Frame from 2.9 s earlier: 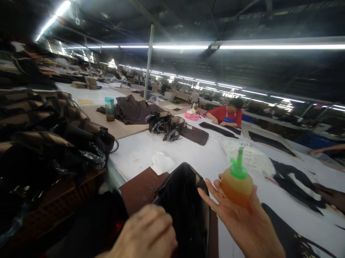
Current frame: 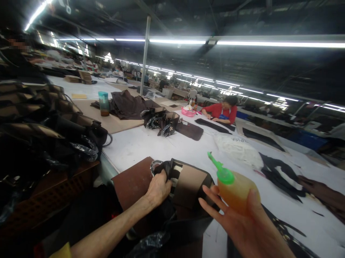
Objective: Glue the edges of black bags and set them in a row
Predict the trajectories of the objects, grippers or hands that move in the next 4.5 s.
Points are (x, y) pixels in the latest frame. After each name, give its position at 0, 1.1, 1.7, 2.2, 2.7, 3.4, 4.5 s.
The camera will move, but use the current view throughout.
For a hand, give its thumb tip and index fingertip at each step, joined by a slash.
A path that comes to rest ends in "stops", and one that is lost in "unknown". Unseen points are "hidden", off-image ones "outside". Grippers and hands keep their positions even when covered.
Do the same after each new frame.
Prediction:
glue squeeze bottle with green nozzle: (236, 191) (225, 196) (223, 188) (219, 189) (215, 195) (218, 197) (211, 221)
black handbag with wrapped handles: (181, 204) (145, 200) (147, 199) (145, 201) (144, 201) (145, 206) (145, 210)
right hand: (255, 185)/(222, 180) (226, 198)/(230, 185) (223, 189)/(233, 177) (218, 191)/(228, 180) (214, 196)/(224, 186) (217, 198)/(226, 187) (210, 220)/(216, 209)

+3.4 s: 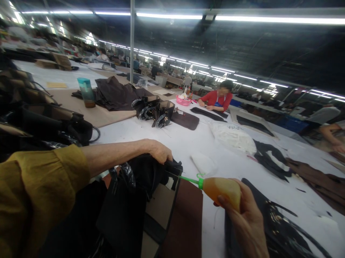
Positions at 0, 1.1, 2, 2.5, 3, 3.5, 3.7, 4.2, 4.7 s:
glue squeeze bottle with green nozzle: (220, 191) (212, 218) (221, 215) (211, 186) (209, 186) (198, 197) (198, 198) (194, 199) (193, 202)
black handbag with wrapped handles: (140, 204) (141, 208) (149, 174) (147, 167) (149, 169) (144, 175) (141, 183) (134, 194) (135, 197)
left hand: (161, 165)/(168, 172) (161, 164)/(168, 172) (167, 148)/(174, 152) (161, 152)/(166, 154) (163, 154)/(167, 156) (162, 159)/(165, 160) (161, 163)/(164, 164) (157, 171)/(162, 170) (158, 169)/(161, 168)
right hand: (219, 194)/(227, 180) (212, 218)/(217, 204) (223, 213)/(219, 203) (211, 189)/(220, 176) (207, 188)/(217, 176) (198, 199)/(205, 188) (196, 199)/(203, 189) (196, 197)/(199, 191) (194, 201)/(196, 193)

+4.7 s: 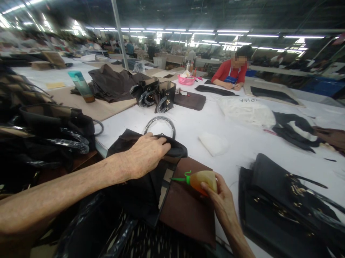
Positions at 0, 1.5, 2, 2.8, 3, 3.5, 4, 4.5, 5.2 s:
glue squeeze bottle with green nozzle: (203, 182) (202, 184) (202, 186) (203, 195) (201, 202) (204, 220) (205, 223) (205, 207) (208, 228)
black handbag with wrapped handles: (140, 183) (139, 197) (137, 199) (135, 204) (134, 203) (135, 205) (136, 202) stops
left hand: (161, 154)/(165, 153) (155, 174)/(163, 168) (152, 179)/(163, 170) (152, 178)/(163, 170) (153, 178)/(163, 169) (155, 177)/(162, 170) stops
right hand: (203, 182)/(206, 174) (203, 182)/(205, 177) (201, 183)/(204, 180) (203, 192)/(204, 185) (202, 200)/(202, 192) (204, 218)/(203, 208) (207, 221)/(206, 210) (205, 206)/(210, 195) (208, 225)/(206, 215)

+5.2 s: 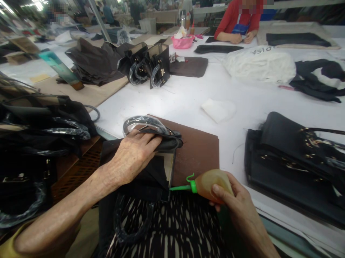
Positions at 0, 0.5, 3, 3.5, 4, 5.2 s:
glue squeeze bottle with green nozzle: (212, 186) (213, 194) hidden (179, 63) (180, 76) (193, 84)
black handbag with wrapped handles: (139, 172) (139, 172) hidden hidden (133, 146) (141, 151)
right hand: (212, 183)/(211, 176) (213, 188)/(210, 185) unknown

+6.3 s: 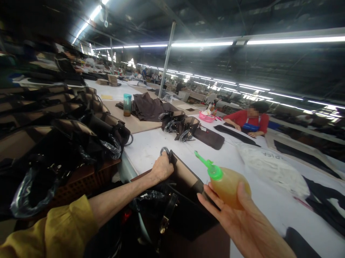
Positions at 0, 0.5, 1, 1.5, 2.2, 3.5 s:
glue squeeze bottle with green nozzle: (229, 186) (233, 187) (245, 193) (286, 246) (264, 236) (253, 238)
black handbag with wrapped handles: (175, 201) (174, 200) (178, 194) (164, 200) (161, 214) (156, 217)
left hand: (169, 165)/(168, 158) (167, 164)/(170, 165) (176, 155)/(178, 153) (195, 177)/(196, 175) (192, 193)/(192, 191) (192, 195)/(191, 192)
right hand: (236, 178)/(222, 174) (241, 180)/(227, 173) (257, 189)/(243, 179) (293, 245)/(280, 230) (267, 242)/(280, 226) (254, 239)/(261, 225)

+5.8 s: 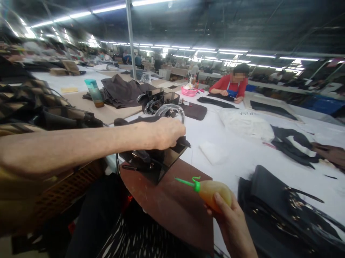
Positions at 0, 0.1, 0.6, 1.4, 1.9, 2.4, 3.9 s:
glue squeeze bottle with green nozzle: (214, 195) (209, 191) (196, 176) (195, 176) (194, 182) (194, 186) (192, 199)
black handbag with wrapped handles: (151, 152) (151, 156) (140, 166) (135, 180) (131, 186) (131, 189) (129, 193)
left hand: (171, 143)/(175, 140) (170, 147)/(174, 143) (166, 154)/(167, 148) (161, 166)/(165, 161) (158, 170)/(162, 167) (155, 180)/(162, 175) (152, 185)/(159, 177)
right hand: (214, 193)/(214, 186) (210, 189)/(211, 184) (197, 175)/(203, 168) (196, 175)/(201, 167) (194, 181)/(198, 173) (193, 184)/(197, 178) (191, 195)/(193, 188)

